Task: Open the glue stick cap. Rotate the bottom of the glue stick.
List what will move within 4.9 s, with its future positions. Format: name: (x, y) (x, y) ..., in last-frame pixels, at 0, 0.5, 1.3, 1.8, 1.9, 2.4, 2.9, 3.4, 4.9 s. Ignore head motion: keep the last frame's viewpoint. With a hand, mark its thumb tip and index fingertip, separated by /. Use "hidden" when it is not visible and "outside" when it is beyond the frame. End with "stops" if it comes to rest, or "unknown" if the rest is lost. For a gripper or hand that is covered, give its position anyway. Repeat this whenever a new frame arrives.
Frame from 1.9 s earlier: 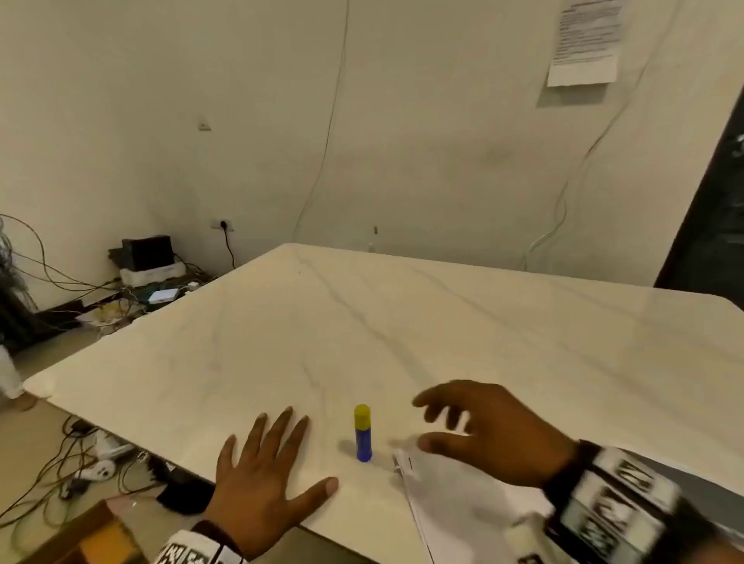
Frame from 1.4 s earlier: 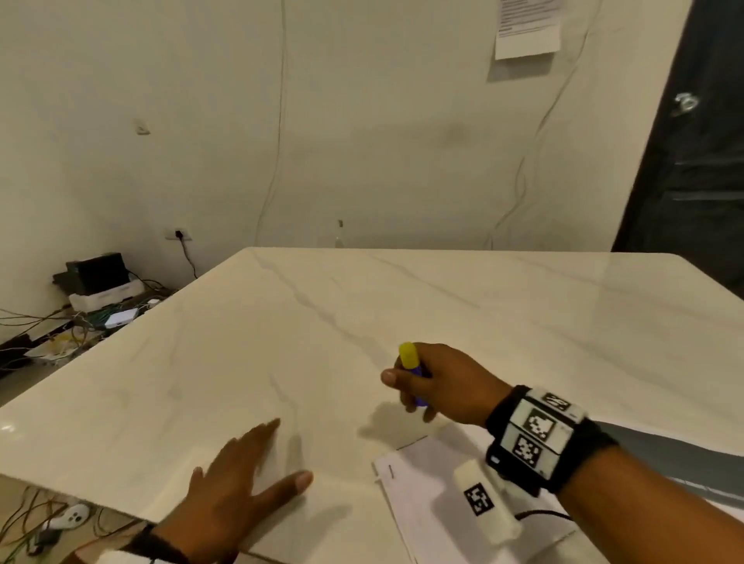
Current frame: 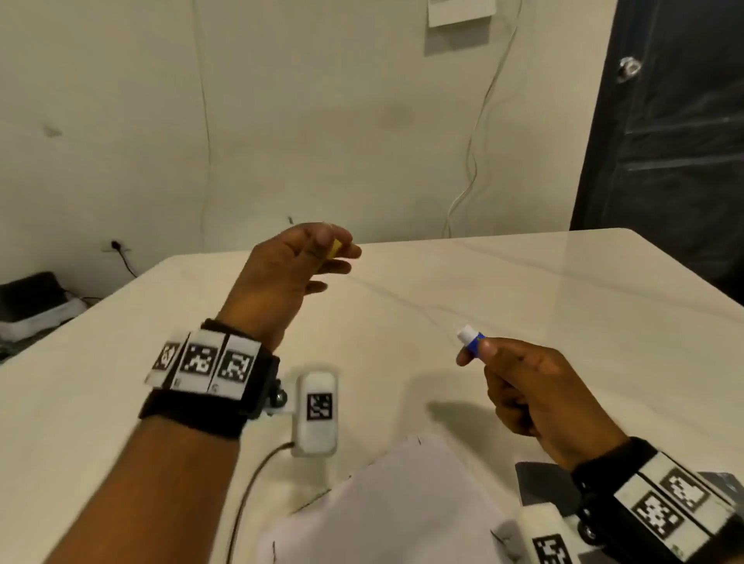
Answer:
blue glue stick: (479, 348) (465, 360) (485, 384) (459, 363) (450, 372) (436, 359) (436, 356) (436, 353) (443, 361)
yellow glue stick cap: (335, 248) (334, 346) (333, 358) stops
left hand: (331, 229)/(347, 242) (340, 358)/(336, 342) (370, 379)/(365, 352) (445, 361)/(443, 332) (461, 376)/(463, 356) (434, 367)/(439, 349) (439, 363)/(440, 347) (429, 362)/(437, 345) (438, 364)/(449, 350)
right hand: (484, 339)/(462, 366) (470, 355)/(455, 383) (479, 376)/(483, 406) (468, 346)/(451, 375) (462, 349)/(431, 367) (466, 365)/(452, 371) (465, 365)/(452, 365) (461, 364)/(455, 363) (476, 339)/(475, 406)

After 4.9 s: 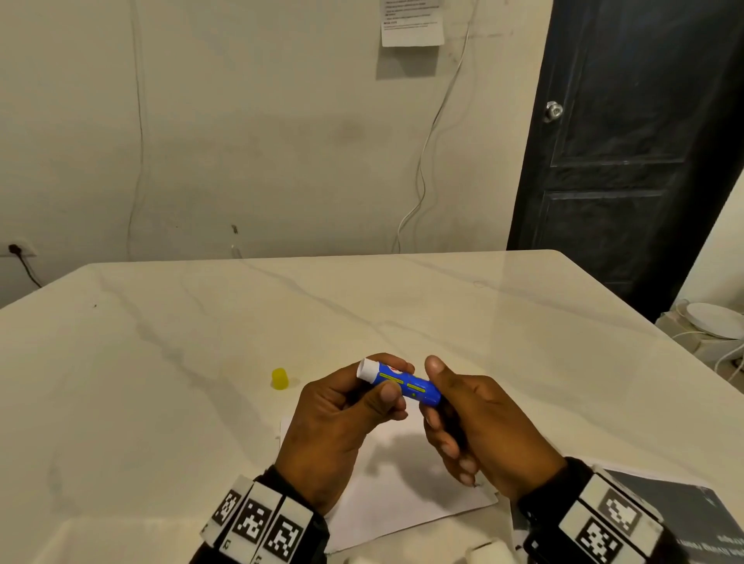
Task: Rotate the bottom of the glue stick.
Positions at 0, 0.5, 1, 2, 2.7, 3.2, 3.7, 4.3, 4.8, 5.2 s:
blue glue stick: (400, 383) (398, 383) (389, 375) (386, 373) (388, 374) (386, 374) (388, 376) (385, 375) (396, 376) (428, 339)
left hand: (395, 386)/(405, 370) (398, 384)/(403, 368) (386, 383)/(396, 364) (384, 382)/(394, 361) (383, 382)/(395, 363) (381, 381)/(394, 362) (384, 381)/(397, 364) (392, 383)/(396, 362) (403, 386)/(394, 348) (336, 377)/(336, 339)
right hand: (432, 358)/(430, 428) (430, 364)/(426, 422) (418, 375)/(411, 400) (417, 373)/(402, 388) (409, 389)/(407, 391) (415, 374)/(404, 383) (421, 370)/(408, 390) (417, 378)/(403, 392) (420, 384)/(403, 385) (456, 353)/(429, 351)

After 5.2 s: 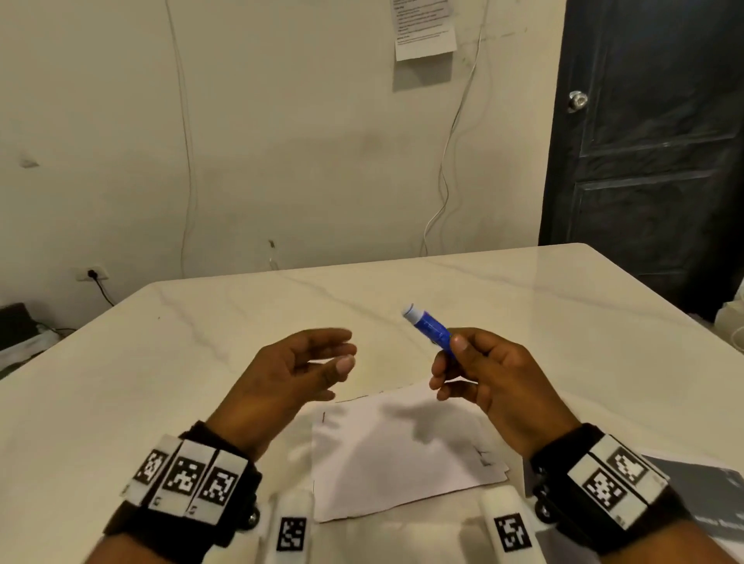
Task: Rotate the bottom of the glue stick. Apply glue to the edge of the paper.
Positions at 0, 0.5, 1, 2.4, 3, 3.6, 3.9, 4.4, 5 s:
blue glue stick: (432, 330) (449, 364) (369, 363) (332, 438) (331, 479) (330, 482) (338, 490) (332, 482) (344, 506)
left hand: (349, 363)/(350, 333) (326, 432)/(325, 400) (331, 440)/(318, 424) (324, 435)/(320, 421) (326, 434)/(319, 418) (325, 437)/(318, 420) (322, 434)/(317, 421) (340, 563)/(307, 474) outside/(308, 471)
right hand: (457, 342)/(434, 341) (457, 336)/(437, 358) (367, 351)/(362, 354) (314, 433)/(341, 435) (320, 478)/(347, 478) (317, 482)/(346, 484) (324, 489)/(350, 494) (321, 469)/(335, 482) (331, 506)/(347, 508)

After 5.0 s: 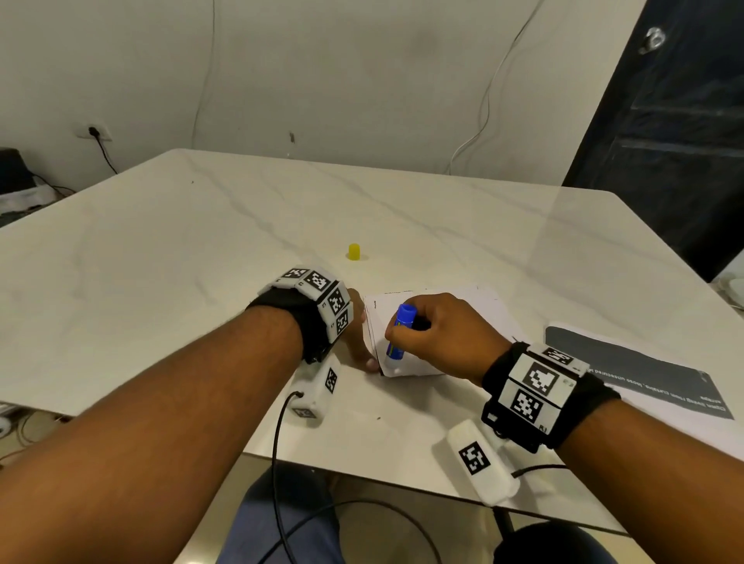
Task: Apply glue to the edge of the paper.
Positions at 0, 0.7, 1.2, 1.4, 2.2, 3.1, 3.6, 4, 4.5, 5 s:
blue glue stick: (401, 334) (417, 334) (418, 347) (450, 343) (540, 338) (495, 350) (544, 331) (539, 370) (524, 385) (528, 378)
white paper: (442, 329) (442, 329) (442, 329) (442, 329) (442, 329) (447, 327) (460, 368) (476, 368) stops
left hand: (377, 374)/(356, 319) (373, 367)/(353, 318) (374, 368)/(352, 319) (374, 363)/(352, 317) (377, 372)/(358, 318) (372, 360)/(357, 320) (442, 377)/(451, 321) (476, 395)/(442, 339) (476, 395)/(443, 344) (467, 393)/(446, 329)
right hand: (393, 331)/(401, 338) (406, 346)/(419, 345) (411, 353)/(413, 352) (443, 353)/(442, 352) (531, 345)/(531, 345) (499, 355)/(477, 344) (519, 324)/(502, 316) (533, 368)/(524, 364) (516, 390)/(509, 385) (519, 380)/(513, 376)

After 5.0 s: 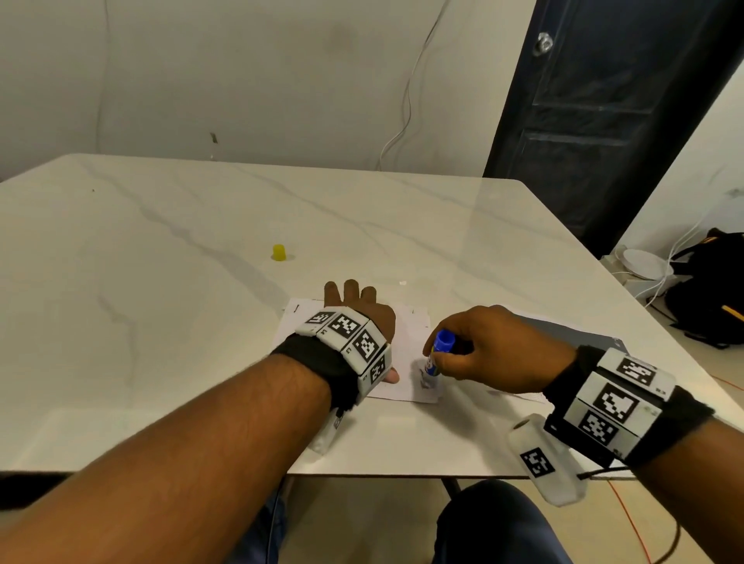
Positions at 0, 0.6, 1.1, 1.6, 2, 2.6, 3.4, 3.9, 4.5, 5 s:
blue glue stick: (439, 354) (433, 331) (434, 321) (433, 296) (477, 292) (458, 305) (383, 261) (385, 275) (394, 306) (411, 341)
white paper: (393, 351) (393, 351) (393, 351) (393, 351) (390, 371) (371, 352) (364, 350) stops
left hand: (393, 376)/(372, 319) (396, 379)/(372, 331) (396, 377)/(373, 330) (395, 378)/(373, 333) (359, 392)/(407, 334) (374, 382)/(392, 335) (367, 375)/(374, 310) (367, 373)/(375, 314) (363, 359)/(361, 320) (365, 369)/(367, 312)
right hand: (432, 356)/(428, 354) (428, 335)/(427, 336) (431, 318)/(430, 324) (430, 291)/(429, 298) (476, 292)/(463, 284) (457, 303)/(447, 302) (375, 257)/(387, 266) (379, 271)/(395, 280) (388, 303)/(412, 309) (402, 339)/(428, 349)

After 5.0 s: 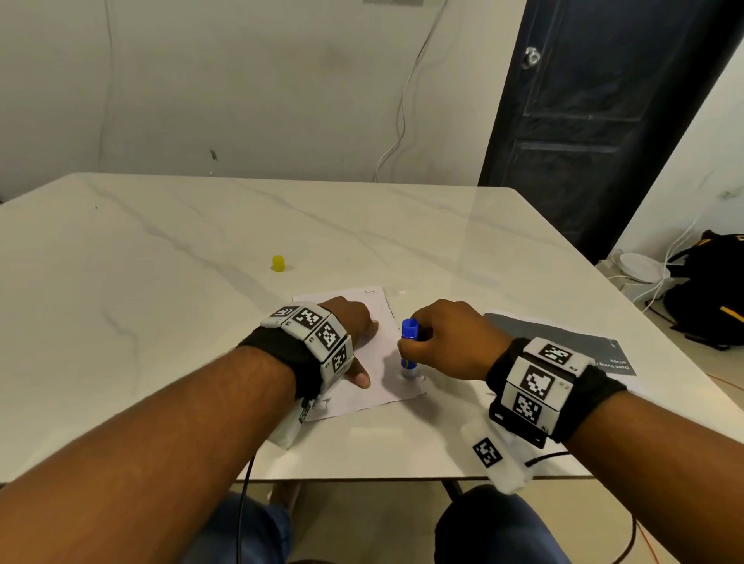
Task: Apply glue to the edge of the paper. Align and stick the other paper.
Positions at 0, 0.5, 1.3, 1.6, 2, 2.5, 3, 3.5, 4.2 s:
blue glue stick: (409, 345) (426, 355) (445, 342) (456, 336) (407, 297) (229, 284) (232, 298) (231, 292) (231, 292)
left hand: (366, 375)/(366, 319) (367, 380)/(372, 316) (400, 354)/(411, 298) (458, 353)/(471, 316) (416, 290)/(409, 287) (243, 271)/(216, 286) (246, 292)/(220, 298) (260, 298)/(243, 284) (381, 345)/(374, 330)
right hand: (401, 343)/(426, 353) (421, 341)/(422, 358) (455, 332)/(442, 336) (463, 323)/(437, 330) (457, 325)/(430, 336) (438, 344)/(422, 348) (438, 346)/(423, 351) (442, 342)/(427, 347) (539, 355)/(538, 317)

